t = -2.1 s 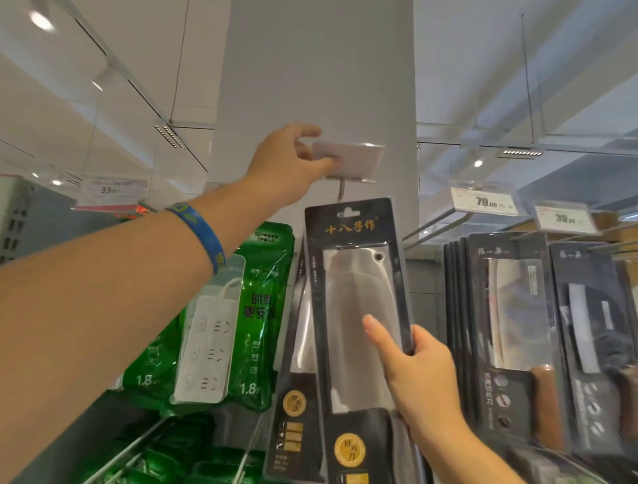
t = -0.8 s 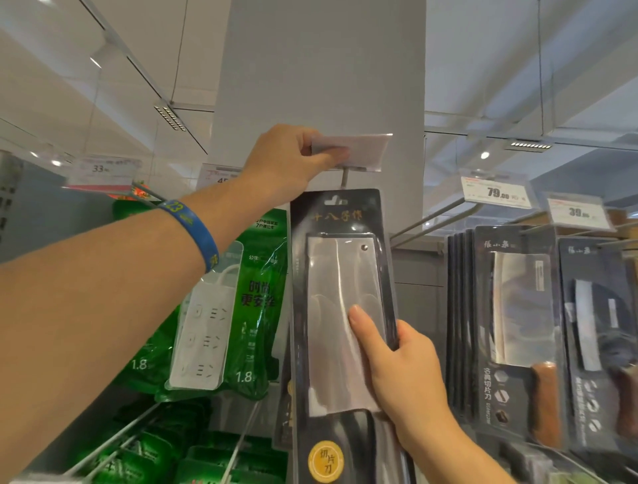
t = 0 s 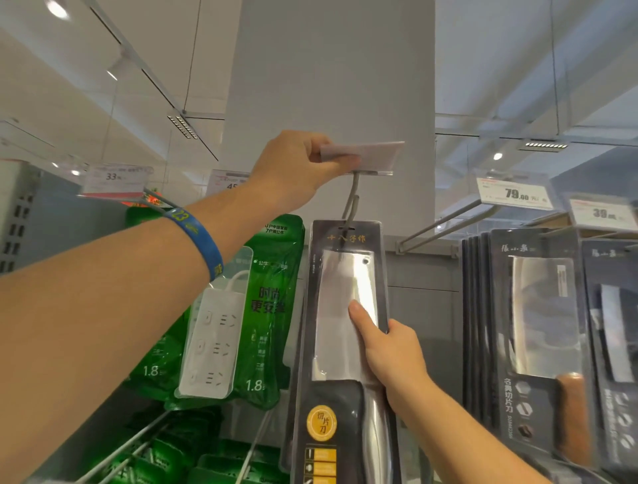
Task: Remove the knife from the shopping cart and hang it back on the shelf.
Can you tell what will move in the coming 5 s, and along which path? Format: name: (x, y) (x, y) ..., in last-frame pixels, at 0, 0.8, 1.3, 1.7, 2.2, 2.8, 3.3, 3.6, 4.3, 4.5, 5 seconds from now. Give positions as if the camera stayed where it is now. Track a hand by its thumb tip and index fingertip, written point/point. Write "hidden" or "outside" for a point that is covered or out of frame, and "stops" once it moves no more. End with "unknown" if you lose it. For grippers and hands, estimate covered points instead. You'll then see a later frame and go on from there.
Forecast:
packaged cleaver with steel handle: (345, 359) (342, 351) (327, 347) hidden hidden hidden hidden hidden hidden hidden hidden
price tag holder marked 89: (362, 157) (358, 173) hidden hidden hidden hidden hidden hidden hidden hidden hidden
left hand: (358, 155)/(348, 167) (328, 216)/(333, 174) (332, 436)/(344, 438) outside unknown
right hand: (356, 299)/(381, 311) (349, 314)/(374, 333) (389, 475)/outside unknown

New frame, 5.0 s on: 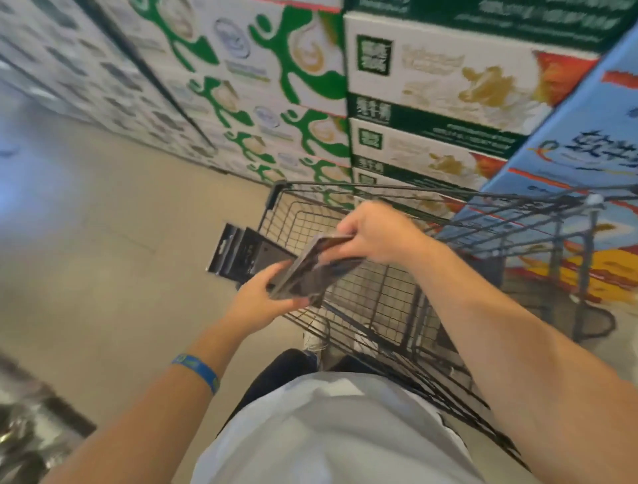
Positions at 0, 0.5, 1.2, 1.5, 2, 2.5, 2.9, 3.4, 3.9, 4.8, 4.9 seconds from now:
packaged cleaver with steel handle: (314, 267) (211, 257) (200, 303) (209, 310) (253, 239) (369, 236) (524, 423) outside outside hidden hidden
packaged cleaver with black handle: (263, 259) (265, 265) (268, 272) (283, 283) (352, 230) (529, 300) outside outside hidden hidden hidden
left hand: (307, 300)/(295, 267) (197, 257)/(198, 265) (179, 293)/(178, 319) (182, 307)/(186, 338) (233, 224)/(233, 239) (385, 152)/(377, 171) outside unknown
right hand: (310, 256)/(334, 256) (177, 190)/(197, 162) (257, 273)/(266, 246) (284, 285)/(287, 271) (352, 233)/(356, 230) outside outside unknown

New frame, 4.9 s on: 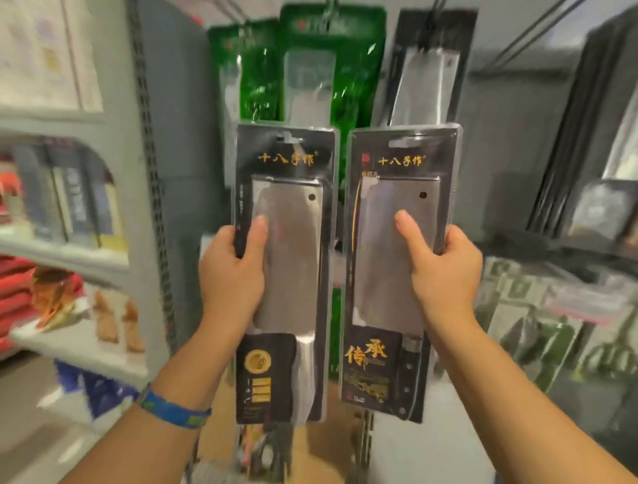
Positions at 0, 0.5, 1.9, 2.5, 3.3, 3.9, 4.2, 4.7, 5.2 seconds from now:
packaged cleaver with steel handle: (284, 276) (360, 178) (368, 157) (382, 108) (375, 108) (385, 113) (381, 110) (384, 113) (394, 139)
packaged cleaver with black handle: (394, 274) (510, 143) (570, 23) (562, 22) (560, 36) (578, 42) (574, 42) (570, 49) (586, 54)
left hand: (257, 219)/(255, 252) (356, 104)/(341, 145) (386, 92)/(367, 128) (390, 34)/(377, 80) (394, 32)/(376, 76) (415, 42)/(394, 82) (407, 37)/(388, 82) (416, 42)/(390, 86) (397, 50)/(385, 93)
right hand: (406, 216)/(430, 262) (536, 46)/(563, 106) outside outside outside outside outside outside outside

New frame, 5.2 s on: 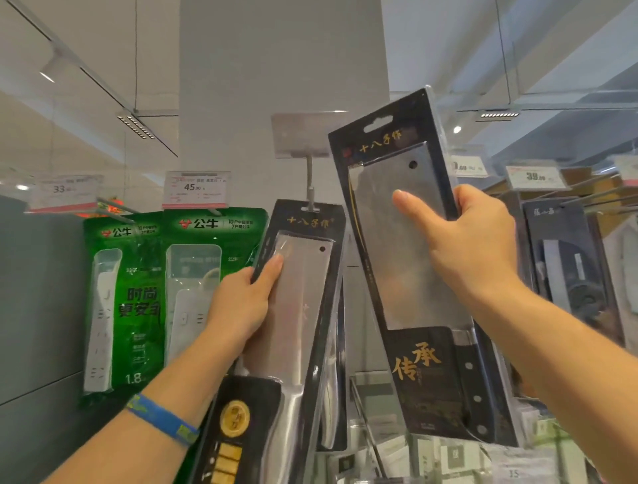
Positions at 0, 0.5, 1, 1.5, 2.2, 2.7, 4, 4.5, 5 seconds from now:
packaged cleaver with steel handle: (281, 349) (310, 333) (342, 338) stops
packaged cleaver with black handle: (424, 271) (417, 311) (520, 359) (558, 360) (502, 327) (488, 330) (488, 324) (484, 320) (458, 328)
price tag holder marked 89: (310, 134) (310, 161) stops
price tag holder marked 79: (467, 166) (467, 166) (467, 166) (465, 137) (459, 143) (459, 144) (461, 145) (459, 145) (456, 155)
left hand: (275, 252)/(273, 280) (293, 264)/(274, 286) (410, 226)/(410, 207) (433, 137)/(423, 145) (434, 145)/(425, 157) (435, 145)/(433, 152) (440, 145)/(431, 151) (440, 146)/(434, 155) (439, 154)/(434, 154)
right hand: (400, 189)/(423, 213) (397, 232)/(424, 258) (498, 274)/(507, 309) (510, 265)/(548, 304) (476, 227)/(485, 256) (470, 238)/(485, 281) (473, 226)/(470, 246) (465, 225)/(462, 255) (437, 232)/(447, 260)

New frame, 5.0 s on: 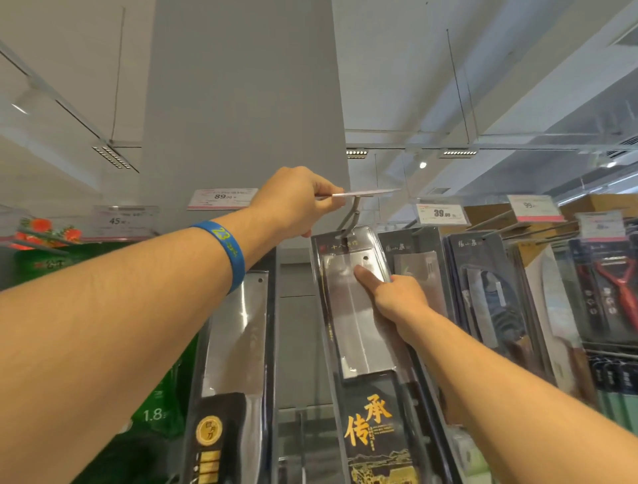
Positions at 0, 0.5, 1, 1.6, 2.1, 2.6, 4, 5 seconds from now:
packaged cleaver with black handle: (371, 354) (347, 354) (346, 339) stops
left hand: (343, 193)/(344, 192) (338, 224)/(341, 198) (347, 318)/(349, 317) outside unknown
right hand: (357, 262)/(374, 289) (344, 276)/(370, 292) (394, 318)/(411, 355) unknown

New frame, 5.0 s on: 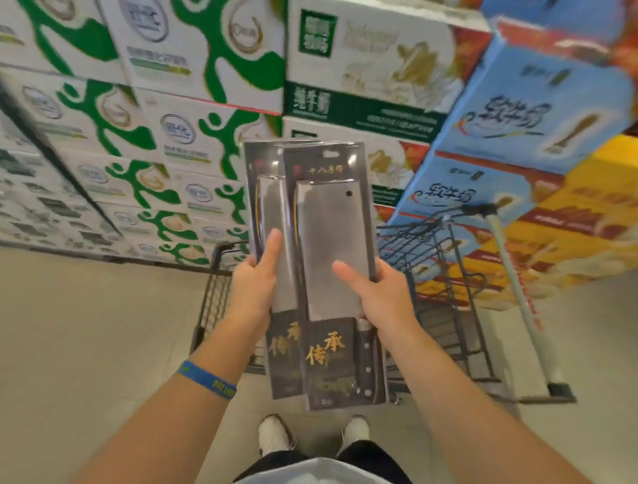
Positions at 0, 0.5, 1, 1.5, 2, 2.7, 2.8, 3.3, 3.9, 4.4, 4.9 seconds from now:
packaged cleaver with black handle: (334, 276) (635, 375) outside hidden hidden hidden hidden hidden hidden hidden hidden
packaged cleaver with black handle: (279, 271) (558, 310) outside hidden hidden hidden hidden hidden hidden hidden hidden
left hand: (277, 229)/(280, 248) (608, 264)/(538, 290) outside unknown
right hand: (334, 266)/(341, 261) outside unknown

